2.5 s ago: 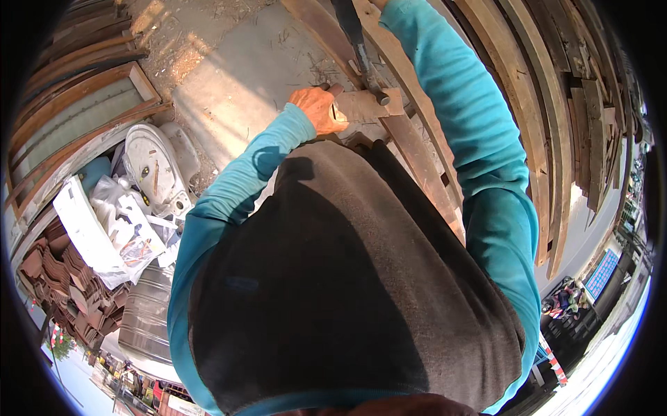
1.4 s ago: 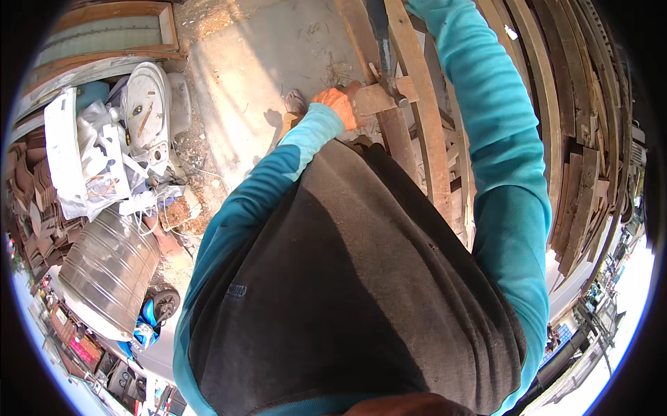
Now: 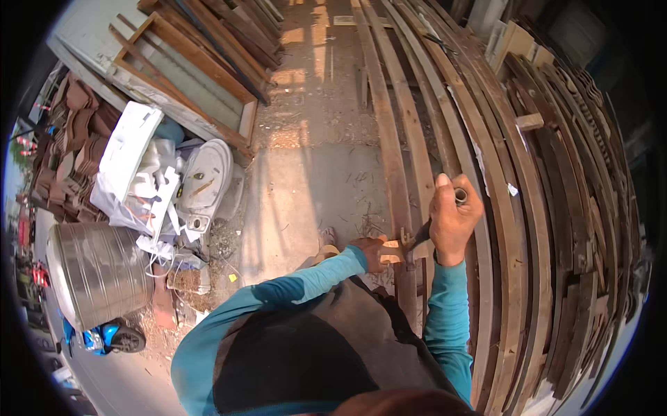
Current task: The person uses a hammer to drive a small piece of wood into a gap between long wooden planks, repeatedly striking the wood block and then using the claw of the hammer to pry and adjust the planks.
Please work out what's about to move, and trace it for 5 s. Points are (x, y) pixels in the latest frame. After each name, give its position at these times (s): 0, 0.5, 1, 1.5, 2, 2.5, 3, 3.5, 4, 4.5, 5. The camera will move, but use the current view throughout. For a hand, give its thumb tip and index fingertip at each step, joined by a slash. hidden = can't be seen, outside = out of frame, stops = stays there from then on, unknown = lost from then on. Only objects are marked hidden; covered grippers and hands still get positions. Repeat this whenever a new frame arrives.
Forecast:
claw hammer with black pipe handle: (425, 231) (387, 377) (399, 379) (438, 289) (448, 297) (436, 299) (434, 270) (399, 256) (383, 249) (394, 273) (410, 255)
small wooden block: (402, 251) (381, 306) (393, 312) (408, 266) (412, 268) (399, 277) (367, 268) (335, 268) (336, 263) (339, 258) (385, 235)
left hand: (386, 275)/(385, 255) (375, 326)/(376, 290) (384, 333)/(384, 302) (395, 278)/(387, 264) (399, 282)/(408, 258) (391, 285)/(390, 263) (360, 277)/(361, 274) (331, 274)/(333, 276) (332, 274)/(334, 275) (336, 267)/(337, 270) (378, 252)/(369, 236)
right hand: (446, 200)/(448, 224) (408, 354)/(409, 354) (414, 352)/(420, 359) (441, 281)/(444, 290) (471, 313)/(468, 308) (451, 289)/(449, 291) (469, 272)/(463, 271) (399, 239)/(405, 244) (376, 206)/(385, 218) (394, 287)/(399, 292) (435, 254)/(432, 256)

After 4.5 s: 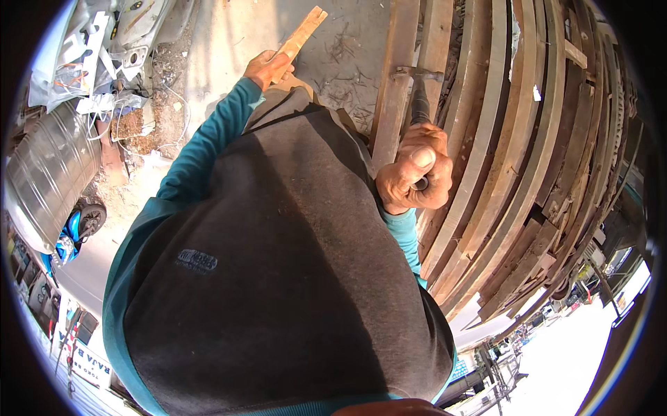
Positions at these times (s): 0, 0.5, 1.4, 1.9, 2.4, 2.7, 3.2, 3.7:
claw hammer with black pipe handle: (420, 109) (467, 92) (465, 109) (457, 63) (420, 44) (442, 40) (447, 36) outside
small wooden block: (297, 42) (391, 34) (396, 34) (400, 26) (374, 29) (397, 30) (389, 38) (366, 11)
left hand: (287, 54)/(287, 59) (368, 53)/(364, 24) (364, 41)/(379, 17) (363, 43)/(374, 18) (349, 38)/(364, 17) (360, 42)/(374, 17) (345, 32)/(360, 5) (332, 24)/outside
right hand: (411, 143)/(408, 154) (523, 133)/(502, 125) (482, 212)/(472, 171) (530, 145)/(499, 133) (524, 84)/(498, 88) (513, 109)/(486, 112) unknown

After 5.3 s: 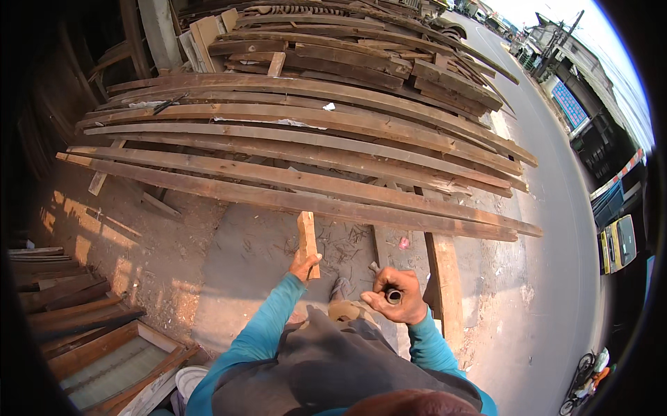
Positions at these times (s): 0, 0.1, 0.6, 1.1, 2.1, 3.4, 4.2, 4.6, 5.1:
claw hammer with black pipe handle: (390, 291) (368, 333) (444, 367) (492, 382) (381, 320) (288, 160) (244, 187) (260, 201) (233, 198)
small wooden block: (307, 242) (308, 251) (273, 357) (337, 358) (365, 310) (273, 164) (237, 184) (253, 194) (233, 193)
long reddish wooden plank: (261, 197) (261, 197) (261, 197) (261, 197) (261, 197) (261, 197) (192, 189) (199, 201) (200, 211)
left hand: (316, 256)/(313, 250) (317, 266)/(315, 261) (287, 368)/(274, 364) (343, 369)/(327, 360) (347, 334)/(353, 313) (156, 179)/(170, 186) (144, 153)/(157, 149) (153, 148)/(157, 157) (151, 165)/(160, 170)
right hand: (362, 295)/(381, 293) (342, 350)/(364, 335) (423, 392)/(434, 369) (481, 398)/(484, 385) (364, 318)/(372, 302) (273, 147)/(292, 147) (236, 172)/(259, 180) (253, 183)/(274, 193) (234, 177)/(250, 185)

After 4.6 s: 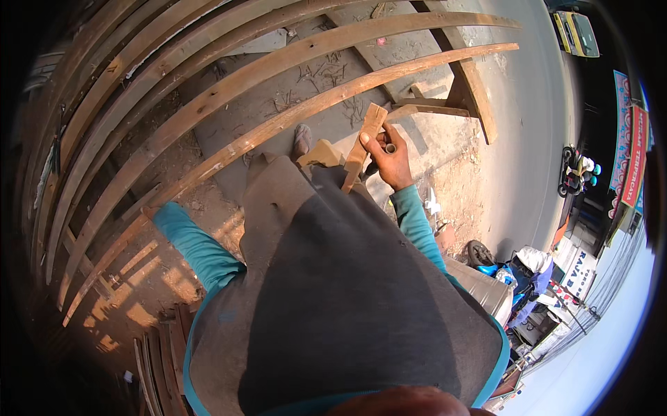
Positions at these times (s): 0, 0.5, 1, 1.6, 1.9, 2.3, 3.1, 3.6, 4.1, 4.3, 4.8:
claw hammer with black pipe handle: (386, 151) (371, 178) (321, 170) (330, 178) (374, 130) (479, 125) (528, 55) (546, 74) (551, 114) (546, 122) (547, 125)
small wooden block: (364, 146) (354, 171) (296, 170) (308, 177) (352, 128) (434, 104) (448, 66) (468, 69) (498, 116) (493, 120) (504, 135)
long reddish wooden plank: (203, 172) (211, 175) (203, 169) (202, 168) (232, 130) stops
left hand: (131, 218)/(138, 211) (159, 233)/(162, 215) (159, 223)/(170, 208) (150, 211)/(166, 200) (274, 160)/(283, 161) (449, 136)/(434, 121) (456, 76)/(447, 73) (478, 79)/(461, 71) (505, 125)/(493, 119) (498, 125)/(487, 120) (509, 141)/(500, 141)
right hand: (364, 139)/(374, 124) (352, 158)/(359, 142) (286, 163)/(294, 133) (299, 170)/(310, 142) (351, 130)/(361, 101) (472, 111)/(467, 93) (538, 57)/(530, 53) (564, 79)/(557, 78) (554, 110)/(550, 112) (549, 120)/(545, 121) (552, 125)/(548, 126)

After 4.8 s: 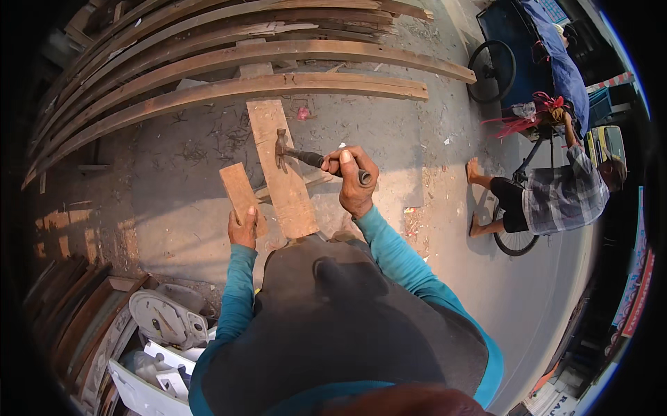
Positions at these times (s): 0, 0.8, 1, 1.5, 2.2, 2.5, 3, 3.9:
claw hammer with black pipe handle: (313, 159) (373, 125) (373, 75) (364, 95) (379, 94) (387, 113) (356, 63) (291, 55)
small wooden block: (242, 198) (289, 106) (293, 112) (273, 159) (267, 126) (289, 117) (304, 106) (305, 96)
left hand: (252, 211)/(246, 211) (291, 112)/(272, 116) (294, 113)/(275, 114) (275, 157)/(259, 160) (288, 151)/(247, 143) (308, 147)/(273, 132) (323, 138)/(288, 128) (321, 124)/(296, 118)
right hand: (345, 164)/(334, 167) (417, 67)/(407, 87) (446, 31)/(426, 52) (473, 66)/(445, 81) (492, 59)/(448, 80) (504, 134)/(458, 129) outside/(364, 16) outside

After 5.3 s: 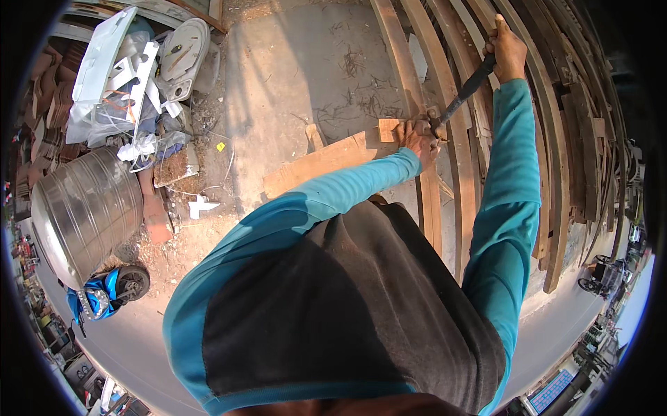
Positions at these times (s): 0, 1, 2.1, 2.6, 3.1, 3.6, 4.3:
claw hammer with black pipe handle: (469, 87) (467, 101) (450, 165) (475, 174) (474, 158) (467, 116) (463, 93)
small wooden block: (406, 131) (409, 122) (389, 99) (425, 130) (425, 143) (413, 122) (424, 124)
left hand: (437, 152)/(433, 143) (392, 135)/(386, 100) (369, 126)/(367, 91) (400, 159)/(401, 122) (405, 168)/(408, 135) (389, 156)/(391, 125) (402, 147)/(401, 122)
right hand: (495, 16)/(491, 32) (544, 79)/(521, 93) (501, 233)/(485, 216) (542, 205)/(518, 206) (534, 137)/(514, 167) (512, 67)/(494, 91) outside/(483, 28)

